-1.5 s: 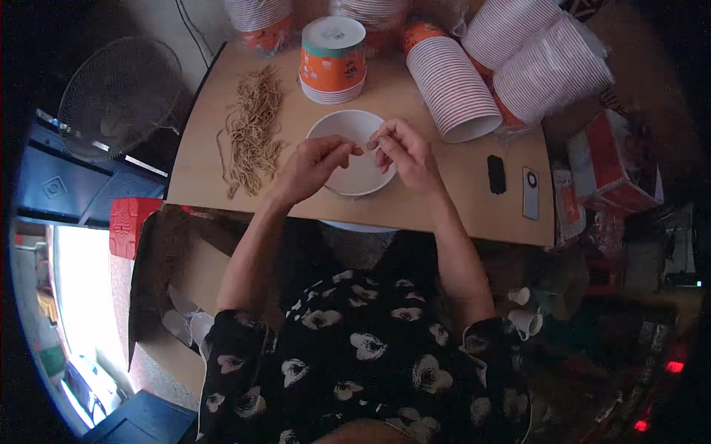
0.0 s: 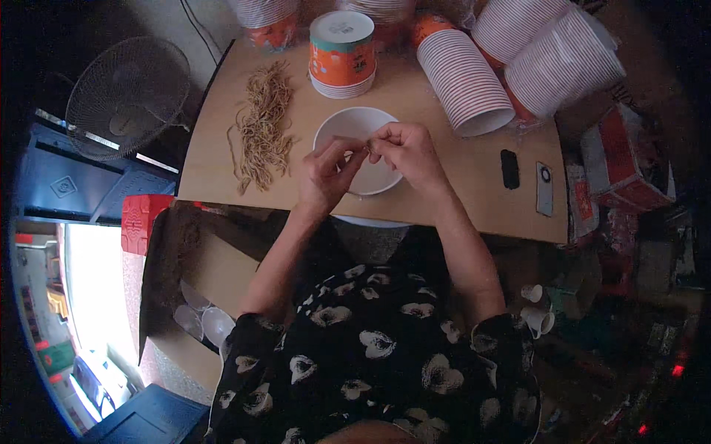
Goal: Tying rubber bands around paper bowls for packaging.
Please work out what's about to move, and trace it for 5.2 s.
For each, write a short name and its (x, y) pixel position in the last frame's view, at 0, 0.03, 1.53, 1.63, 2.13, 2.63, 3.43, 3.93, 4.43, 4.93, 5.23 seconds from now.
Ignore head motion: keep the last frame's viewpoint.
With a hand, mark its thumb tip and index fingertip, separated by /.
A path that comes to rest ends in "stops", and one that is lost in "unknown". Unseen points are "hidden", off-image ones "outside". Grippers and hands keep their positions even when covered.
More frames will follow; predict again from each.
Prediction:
tan string: (368, 145) (367, 145) (375, 157) (376, 157) (379, 156) (378, 156) (377, 153) (378, 158) (380, 158) stops
left hand: (362, 154)/(361, 147) (361, 154)/(360, 147) (366, 154)/(367, 153) (367, 154)/(369, 154) (371, 160)/(371, 155) (374, 163)/(373, 157) (372, 157)/(373, 151) (370, 158)/(370, 153) (374, 163)/(375, 160) stops
right hand: (374, 144)/(370, 145) (373, 144)/(369, 145) (379, 159)/(379, 155) (381, 158)/(379, 155) (383, 156)/(382, 157) (385, 156)/(381, 156) (384, 160)/(382, 149) (386, 163)/(384, 153) (388, 161)/(383, 155) (387, 166)/(387, 167) (395, 153)/(388, 152)

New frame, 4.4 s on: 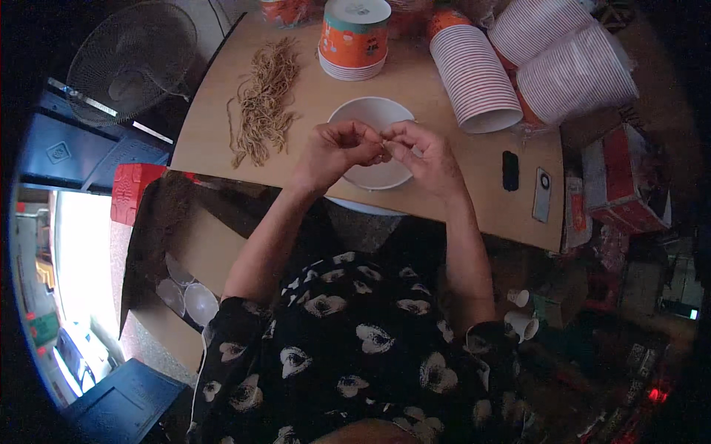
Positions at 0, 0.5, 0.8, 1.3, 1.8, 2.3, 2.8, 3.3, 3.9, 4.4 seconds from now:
orange paper bowl with white interior: (372, 139) (372, 139) (372, 139) (372, 139) (372, 139) (374, 151) (374, 157) (391, 152) (398, 78) (365, 8)
tan string: (384, 142) (385, 150) (387, 147) (387, 142) (389, 137) (398, 136) (395, 147) (443, 140) hidden hidden
left hand: (378, 146)/(379, 143) (377, 151)/(376, 146) (377, 150)/(374, 145) (377, 145)/(376, 140) (370, 147)/(376, 126) (387, 136)/(385, 137) (348, 163)/(346, 158) (340, 175)/(363, 157) (350, 63)/(359, 43) (318, 15)/(319, 9)
right hand: (393, 146)/(387, 140) (390, 151)/(391, 152) (400, 139)/(393, 137) (394, 140)/(390, 140) (401, 130)/(399, 133) (406, 129)/(403, 129) (435, 140)/(432, 139) (477, 135)/(471, 139) (482, 37)/(468, 18) outside

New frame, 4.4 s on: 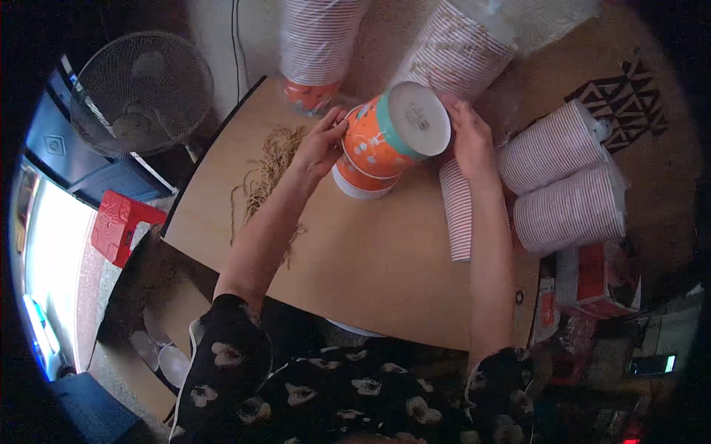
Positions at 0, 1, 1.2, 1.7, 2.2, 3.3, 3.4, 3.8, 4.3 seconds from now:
orange paper bowl with white interior: (394, 131) (376, 147) stops
orange paper bowl with white interior: hidden (491, 257) (491, 257) (492, 256) (491, 275) (389, 248) stops
tan string: hidden hidden hidden hidden hidden hidden hidden (279, 288) (295, 288)
pile of tan strings: (270, 172) (270, 172) (270, 172) (270, 172) (270, 172) (270, 172) (276, 205) (273, 209) (281, 195)
left hand: (343, 119)/(343, 108) (452, 239)/(456, 232) (488, 249)/(492, 242) (492, 247)/(492, 241) (483, 250)/(478, 244) (286, 275)/(281, 274) (287, 286)/(284, 284) (280, 290)/(279, 291) (293, 210)/(291, 184)
right hand: (467, 103)/(440, 97) (484, 259)/(481, 255) (497, 253)/(492, 248) (492, 241)/(491, 237) (493, 279)/(492, 280) (330, 308)/(326, 299) (313, 303)/(306, 292) (290, 292)/(283, 283) (296, 297)/(296, 294)

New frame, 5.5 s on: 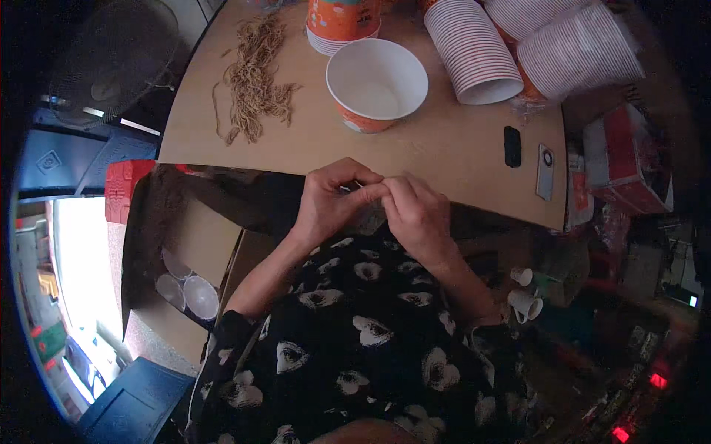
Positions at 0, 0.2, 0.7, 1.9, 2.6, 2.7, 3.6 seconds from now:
orange paper bowl with white interior: (375, 84) (375, 84) (375, 84) (360, 102) (345, 97) (347, 99) (367, 102)
tan string: (375, 184) (382, 186) (393, 180) (372, 108) (375, 117) (381, 121) (401, 137)
left hand: (382, 192)/(377, 181) (378, 189)/(375, 183) (380, 173)/(386, 174) (354, 115)/(356, 107) (364, 128)/(370, 115) (372, 134)/(377, 122) (393, 132)/(393, 120)
right hand: (388, 192)/(390, 186) (386, 194)/(391, 186) (402, 185)/(401, 182) (377, 121)/(387, 113) (380, 127)/(386, 123) (384, 131)/(390, 127) (400, 150)/(397, 135)

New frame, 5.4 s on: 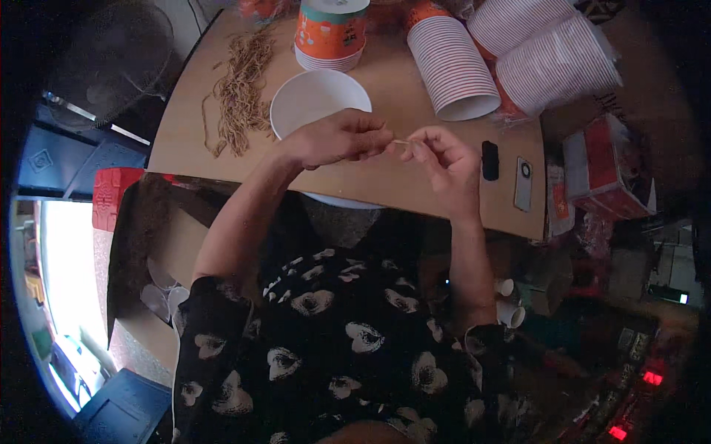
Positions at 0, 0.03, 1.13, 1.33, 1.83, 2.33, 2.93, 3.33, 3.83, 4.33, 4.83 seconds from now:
tan string: (400, 142) (399, 142) (388, 139) (382, 142) (377, 144) (369, 134) (376, 147) stops
left hand: (391, 140)/(387, 155) (390, 139)/(386, 154) (375, 152)/(378, 144) (373, 144)/(373, 136) (361, 150)/(361, 144) (356, 137)/(360, 135) (365, 143)/(368, 141) (366, 145)/(368, 141) (368, 149)/(370, 144) (369, 151)/(370, 143) (367, 148)/(372, 149)
right hand: (415, 142)/(410, 141) (415, 142)/(410, 142) (397, 137)/(390, 140) (390, 139)/(386, 141) (387, 138)/(382, 139) (394, 140)/(397, 131) (380, 151)/(382, 149) stops

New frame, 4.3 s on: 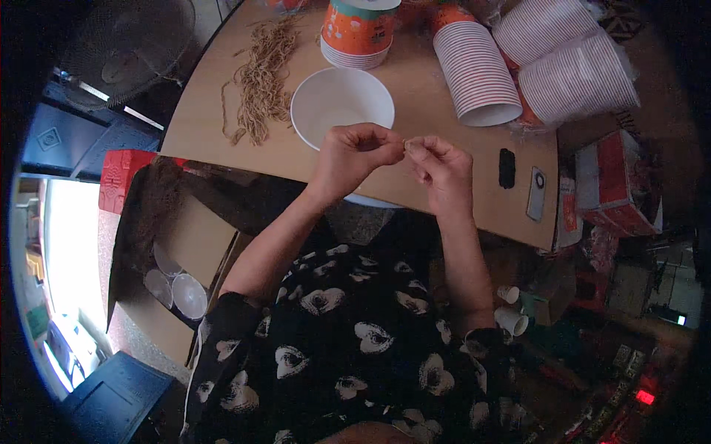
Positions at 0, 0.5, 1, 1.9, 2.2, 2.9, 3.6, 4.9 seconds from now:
tan string: (405, 145) (406, 148) (401, 144) (399, 161) (400, 165) (402, 158) (401, 151) (439, 178)
left hand: (398, 150)/(399, 142) (396, 147)/(400, 149) (392, 144)/(394, 144) (393, 156)/(391, 153) (391, 165)/(393, 155) (391, 154)/(392, 150) (392, 153)/(393, 149) (401, 174)/(401, 169)
right hand: (412, 144)/(408, 147) (410, 148)/(409, 149) (414, 147)/(415, 137) (404, 154)/(401, 149) (401, 161)/(401, 160) (408, 151)/(405, 150) (407, 151)/(404, 150) (460, 192)/(459, 187)

